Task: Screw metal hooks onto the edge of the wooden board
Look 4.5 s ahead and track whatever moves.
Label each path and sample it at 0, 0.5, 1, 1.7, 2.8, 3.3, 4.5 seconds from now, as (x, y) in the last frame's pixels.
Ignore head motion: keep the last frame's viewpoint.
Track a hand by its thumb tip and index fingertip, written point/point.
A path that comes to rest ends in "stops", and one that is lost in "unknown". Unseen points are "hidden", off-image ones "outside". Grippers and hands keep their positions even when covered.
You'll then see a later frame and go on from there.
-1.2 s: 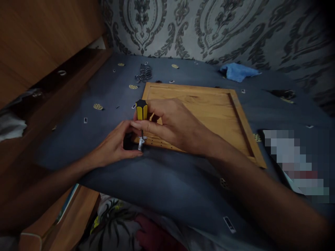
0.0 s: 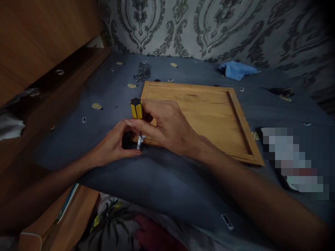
yellow and black screwdriver: (138, 116) (139, 117) (148, 107) (144, 113) (143, 116) (141, 116) (137, 122)
right hand: (122, 118)/(145, 125) (124, 122)/(145, 128) (127, 116)/(144, 119) (129, 116)/(147, 123) (131, 123)/(143, 125) (128, 122)/(145, 125) (111, 94)/(133, 120)

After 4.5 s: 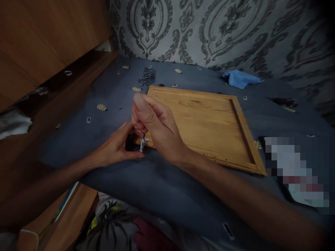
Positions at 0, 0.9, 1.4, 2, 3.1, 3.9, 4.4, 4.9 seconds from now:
yellow and black screwdriver: (144, 125) (149, 113) (146, 120) (146, 123) (157, 115) (160, 115) (150, 124) (146, 125)
right hand: (122, 98)/(139, 123) (132, 88)/(129, 100) (127, 98)/(115, 107) (133, 95)/(122, 94) (172, 14)/(162, 70) (154, 78)/(156, 86) (137, 84)/(137, 93) (129, 90)/(126, 95)

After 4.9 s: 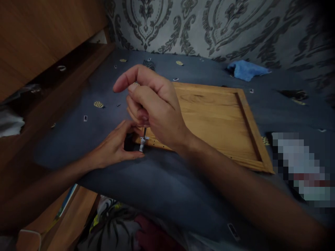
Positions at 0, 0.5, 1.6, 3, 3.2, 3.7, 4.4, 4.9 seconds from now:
yellow and black screwdriver: (146, 124) (161, 94) (146, 127) hidden hidden (157, 110) (156, 116) (144, 135)
right hand: (124, 84)/(120, 90) (139, 66)/(136, 70) (129, 91)/(123, 99) (125, 82)/(116, 96) (128, 82)/(123, 95) (142, 72)/(138, 83) (143, 80)/(139, 88) (123, 95)/(113, 99)

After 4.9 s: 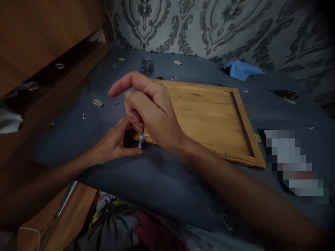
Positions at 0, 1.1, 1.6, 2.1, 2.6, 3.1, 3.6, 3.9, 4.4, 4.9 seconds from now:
yellow and black screwdriver: (143, 130) (142, 125) (161, 102) (155, 109) (142, 129) (152, 118) (163, 107) (162, 105) (174, 116) (173, 125)
right hand: (123, 91)/(113, 95) (120, 87)/(113, 96) (142, 67)/(141, 78) (138, 87)/(134, 96) (113, 94)/(118, 111) (117, 100)/(119, 117) (145, 86)/(146, 98) (148, 83)/(146, 93) (187, 97)/(183, 95) (156, 144)/(143, 142)

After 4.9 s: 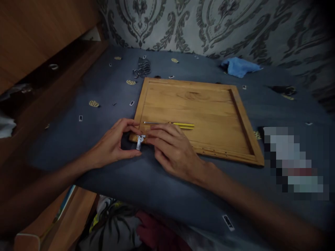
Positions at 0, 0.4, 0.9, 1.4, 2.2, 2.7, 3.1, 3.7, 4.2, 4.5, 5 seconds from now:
small screw: (115, 105) (115, 105) (115, 105) (115, 105) hidden hidden hidden (139, 135) stops
left hand: (143, 152)/(139, 125) (142, 153)/(138, 126) (142, 154)/(138, 127) (141, 156)/(137, 125) (114, 105)/(114, 106) (112, 105)/(114, 106) (111, 102)/(114, 106) (141, 137)/(144, 132) (142, 137)/(146, 130) (142, 138)/(147, 130) (145, 138)/(147, 130)
right hand: (155, 145)/(141, 143) (151, 150)/(139, 146) (148, 151)/(139, 148) (145, 151)/(140, 148) (144, 152)/(139, 148) (145, 151)/(138, 148) stops

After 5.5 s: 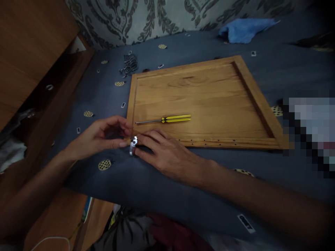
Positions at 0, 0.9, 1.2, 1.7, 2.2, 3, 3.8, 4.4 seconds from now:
yellow and black screwdriver: (165, 120) (165, 120) (166, 120) (136, 83) (116, 110) (116, 115) (115, 116) (118, 115)
left hand: (130, 143)/(131, 129) (137, 157)/(131, 128) stops
right hand: (143, 153)/(135, 149) (154, 138)/(141, 133) (179, 120)/(171, 118) (126, 74)/(141, 74) (96, 100)/(111, 102) (87, 101)/(111, 107) (88, 123)/(105, 118) (89, 123)/(114, 124)

